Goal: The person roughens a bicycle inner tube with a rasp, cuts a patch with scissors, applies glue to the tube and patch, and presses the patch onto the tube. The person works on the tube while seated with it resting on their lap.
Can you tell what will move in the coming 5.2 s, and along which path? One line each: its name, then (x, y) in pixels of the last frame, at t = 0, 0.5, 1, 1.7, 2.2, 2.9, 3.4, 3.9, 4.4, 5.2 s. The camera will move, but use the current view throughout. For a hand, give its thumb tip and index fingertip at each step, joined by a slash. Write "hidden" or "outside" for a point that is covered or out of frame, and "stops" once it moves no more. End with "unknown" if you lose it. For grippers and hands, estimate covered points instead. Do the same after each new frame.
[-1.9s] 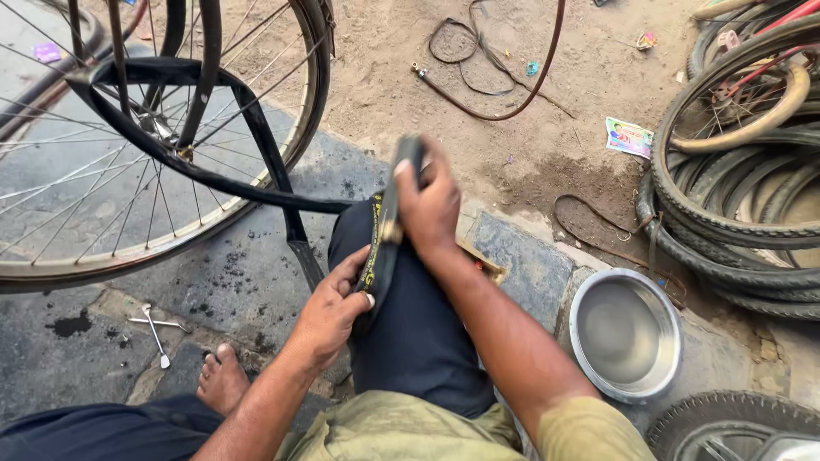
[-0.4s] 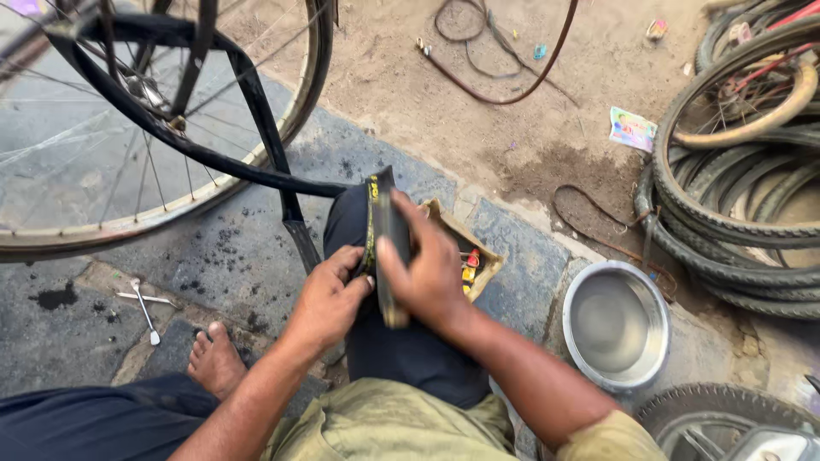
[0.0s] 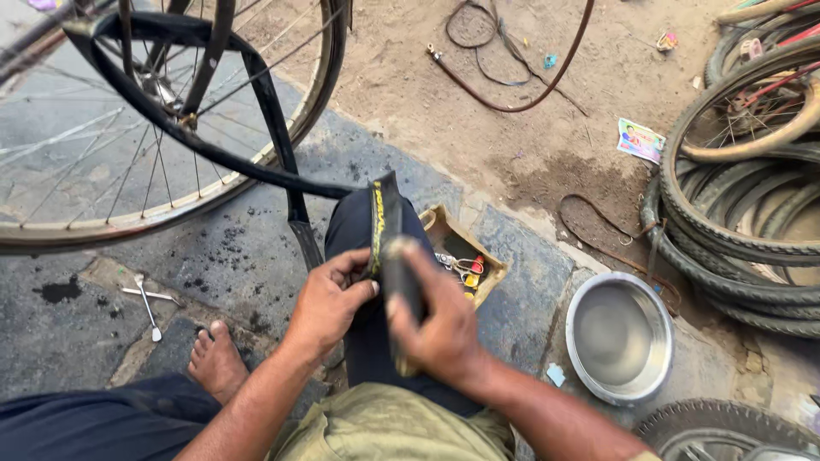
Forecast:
grey rasp block with wooden core: (404, 305) (416, 283) (422, 262) (399, 254) (488, 237) (461, 250) (413, 235) (408, 237) (409, 238) (427, 263)
left hand: (375, 286)/(382, 255) (375, 290)/(379, 252) (376, 289)/(381, 243) (371, 294)/(384, 238) (376, 293)/(377, 271) (376, 295)/(383, 270) (386, 297)/(395, 281) (386, 297)/(399, 267) (386, 297)/(394, 260) (380, 300)/(383, 250)
right hand: (401, 283)/(417, 230) (416, 254)/(439, 205) (425, 236)/(447, 191) (398, 239)/(416, 193) (498, 215)/(489, 192) (467, 236)/(457, 207) (412, 215)/(436, 178) (409, 219)/(435, 178) (407, 220)/(431, 177) (425, 239)/(454, 196)

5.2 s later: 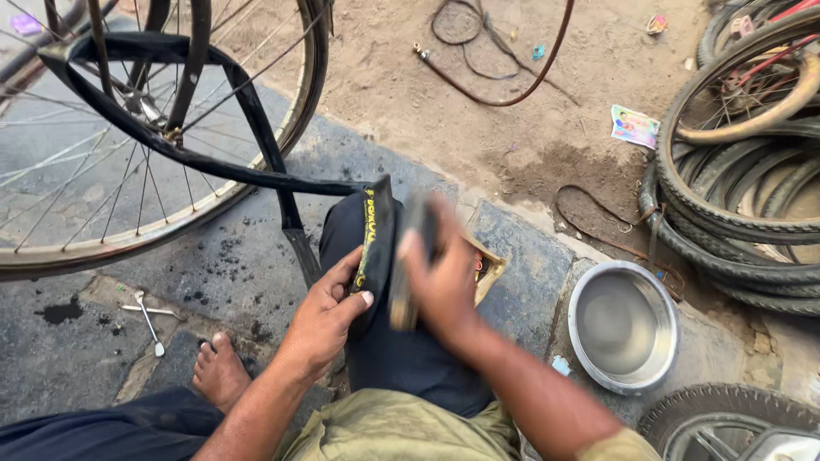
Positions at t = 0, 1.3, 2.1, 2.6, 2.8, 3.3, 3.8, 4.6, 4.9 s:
black inner tube with yellow lettering: (377, 230) (355, 228) stops
grey rasp block with wooden core: (411, 260) (442, 277) (417, 244) stops
steel scissors with brass handles: (452, 260) (452, 260) (445, 261) (454, 264) (478, 269) (472, 279) (468, 274) (476, 284) (476, 284)
left hand: (370, 299)/(371, 250) (290, 319)/(278, 282) (249, 324)/(246, 329) (236, 326)/(237, 329) (234, 322)/(235, 325) (225, 320)/(227, 321) (226, 322)/(235, 323) (247, 324)/(238, 316) (246, 329)/(235, 322)
right hand: (409, 237)/(436, 192) (433, 295)/(452, 256) (458, 265)/(456, 261) (466, 268)/(464, 263) (485, 282)/(483, 271) (479, 295)/(473, 278) (472, 291)/(469, 273) (419, 248)/(422, 237) (438, 233)/(436, 231)

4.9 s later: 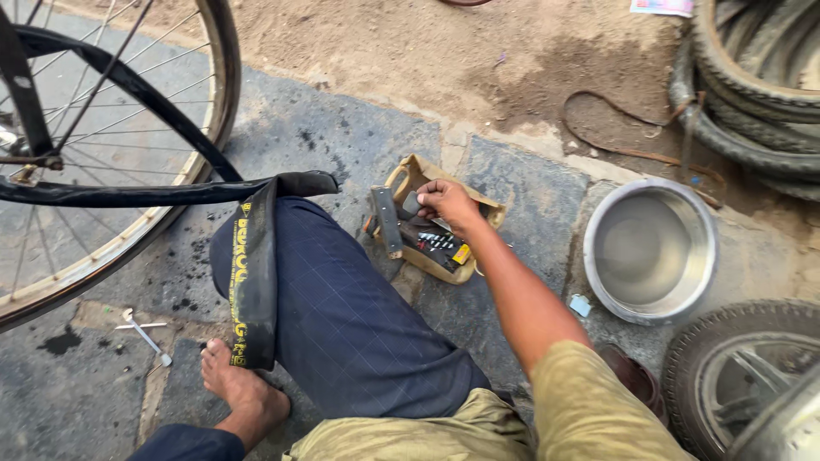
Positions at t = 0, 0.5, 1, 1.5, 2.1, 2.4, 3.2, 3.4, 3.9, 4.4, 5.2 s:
steel scissors with brass handles: (461, 238) (461, 238) (461, 238) (448, 232) (449, 236) (453, 240) (452, 244) (452, 244) (449, 245) (474, 253) (304, 324)
small dark rubber patch: (413, 202) (389, 237) (299, 366) (237, 356) (253, 354) (260, 351) (281, 278) (286, 270) (291, 268) (208, 299) (233, 309)
left hand: (223, 337)/(210, 331) (229, 382)/(215, 350) (295, 359)/(304, 345) (233, 376)/(237, 324) (245, 356)/(252, 333) (248, 356)/(261, 342) (272, 278)/(272, 287) (276, 273)/(269, 285) (284, 271)/(274, 286) (193, 301)/(187, 294) (218, 309)/(231, 299)
right hand: (411, 192)/(410, 189) (399, 221)/(391, 211) (434, 209)/(434, 198) (472, 239)/(467, 229) (462, 260)/(478, 231) (468, 259)/(474, 237) (474, 265)/(474, 247) (475, 256)/(472, 245) (473, 259)/(473, 245) (490, 283)/(495, 258) (337, 386)/(351, 318)

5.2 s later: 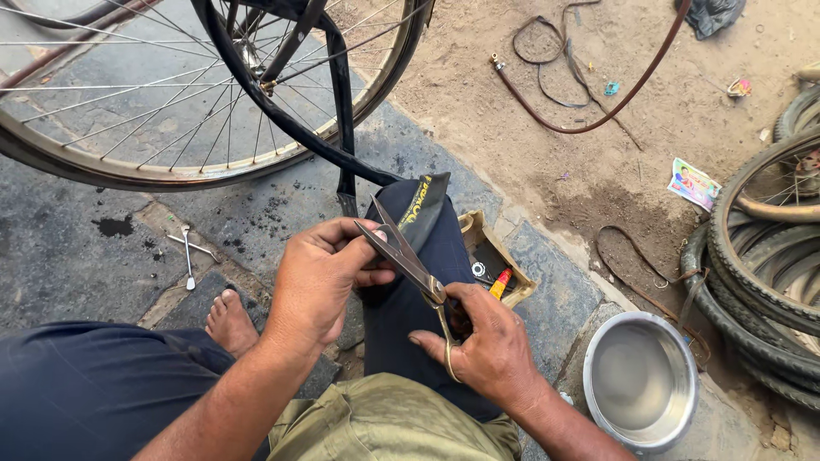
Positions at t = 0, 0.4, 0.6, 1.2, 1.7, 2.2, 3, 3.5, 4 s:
steel scissors with brass handles: (420, 277) (419, 277) (422, 278) (428, 276) (438, 286) (424, 278) (433, 283) (497, 291) (499, 291)
small dark rubber patch: (383, 239) (384, 241) (382, 248) (384, 248) (372, 267) (371, 234) (363, 240) (358, 245) (271, 250)
left hand: (377, 233)/(382, 233) (379, 237)/(383, 239) (376, 239)/(382, 238) (376, 245)/(379, 238) (388, 282)/(393, 278) (374, 235)/(366, 231) (392, 279)/(397, 272) (349, 239)/(353, 228) (270, 247)/(270, 241)
right hand: (414, 341)/(447, 292) (413, 337)/(441, 293) (421, 326)/(442, 298) (424, 321)/(451, 281) (458, 305)/(465, 276) (426, 323)/(449, 285) (449, 305)/(455, 283) (494, 315)/(523, 303) (502, 286)/(505, 284)

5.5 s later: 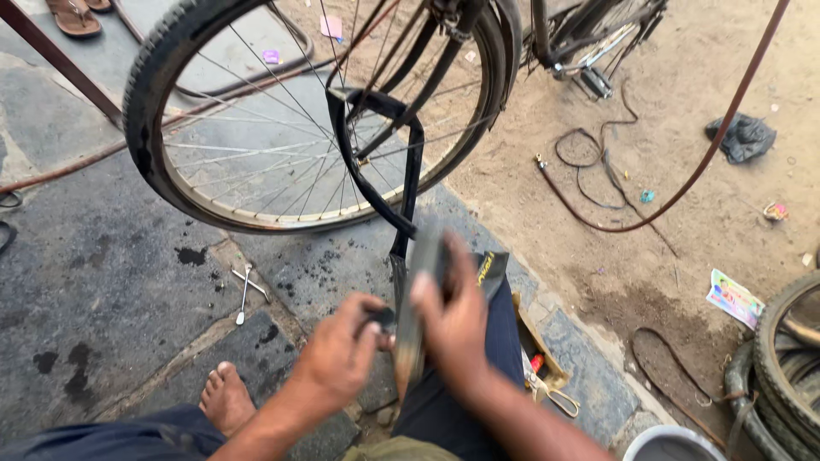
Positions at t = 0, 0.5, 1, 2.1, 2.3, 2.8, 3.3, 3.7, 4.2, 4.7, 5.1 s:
grey rasp block with wooden core: (419, 301) (388, 354) (416, 301) (424, 340) (407, 341) (419, 305) (436, 282) (429, 299) (440, 282) stops
small dark rubber patch: (381, 320) hidden hidden (375, 313) (388, 322) (393, 329) (403, 330) (406, 334) (410, 340) (405, 333) (411, 341)
left hand: (373, 323)/(379, 307) (366, 321)/(372, 305) (386, 330)/(394, 311) (373, 320)/(381, 308) (390, 328)/(401, 313) (393, 335)/(406, 317) (395, 341)/(410, 324) (397, 340)/(407, 324) (397, 344)/(410, 329) (393, 337)/(405, 320) (397, 344)/(409, 327)
right hand: (417, 289)/(447, 242) (382, 346)/(400, 278) (418, 294)/(441, 249) (420, 336)/(453, 282) (402, 319)/(432, 268) (419, 288)/(447, 245) (435, 273)/(468, 237) (427, 278)/(455, 239) (439, 272)/(469, 239) (446, 276)/(484, 245) (439, 268)/(471, 234)

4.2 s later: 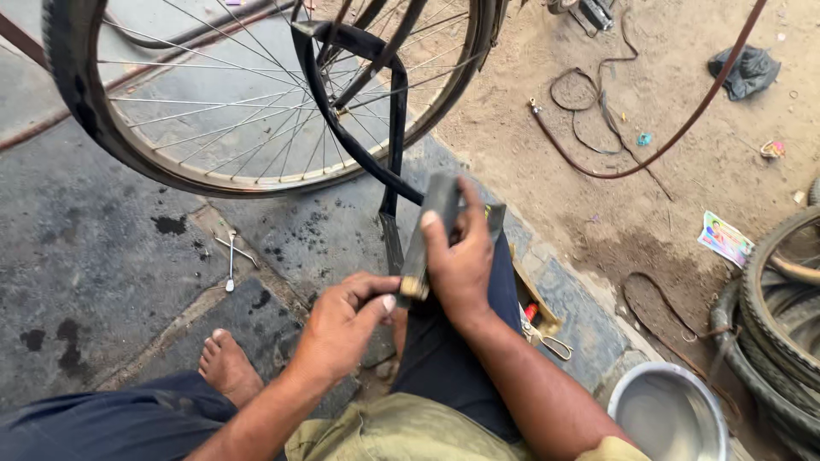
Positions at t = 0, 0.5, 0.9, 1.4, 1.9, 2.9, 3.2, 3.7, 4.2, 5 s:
grey rasp block with wooden core: (429, 237) (433, 237) (430, 234) (433, 229) (432, 241) (411, 291) (428, 229) (437, 221) (433, 235) (412, 246)
small dark rubber patch: (400, 297) (394, 291) (401, 298) (397, 287) (389, 285) (371, 275) (387, 285) (395, 290) (386, 285) (382, 279)
left hand: (387, 302)/(400, 286) (382, 295)/(394, 277) (387, 302)/(399, 284) (381, 293)/(392, 278) (374, 287)/(384, 274) (359, 285)/(373, 270) (381, 295)/(395, 283) (382, 295)/(391, 280) (373, 291)/(385, 275) (378, 292)/(392, 281)
right hand: (427, 226)/(458, 190) (435, 230)/(475, 194) (427, 221)/(461, 183) (433, 219)/(475, 183) (430, 230)/(470, 190) (407, 272)/(444, 217) (424, 216)/(460, 179) (431, 214)/(470, 174) (423, 223)/(465, 180) (411, 229)/(440, 187)

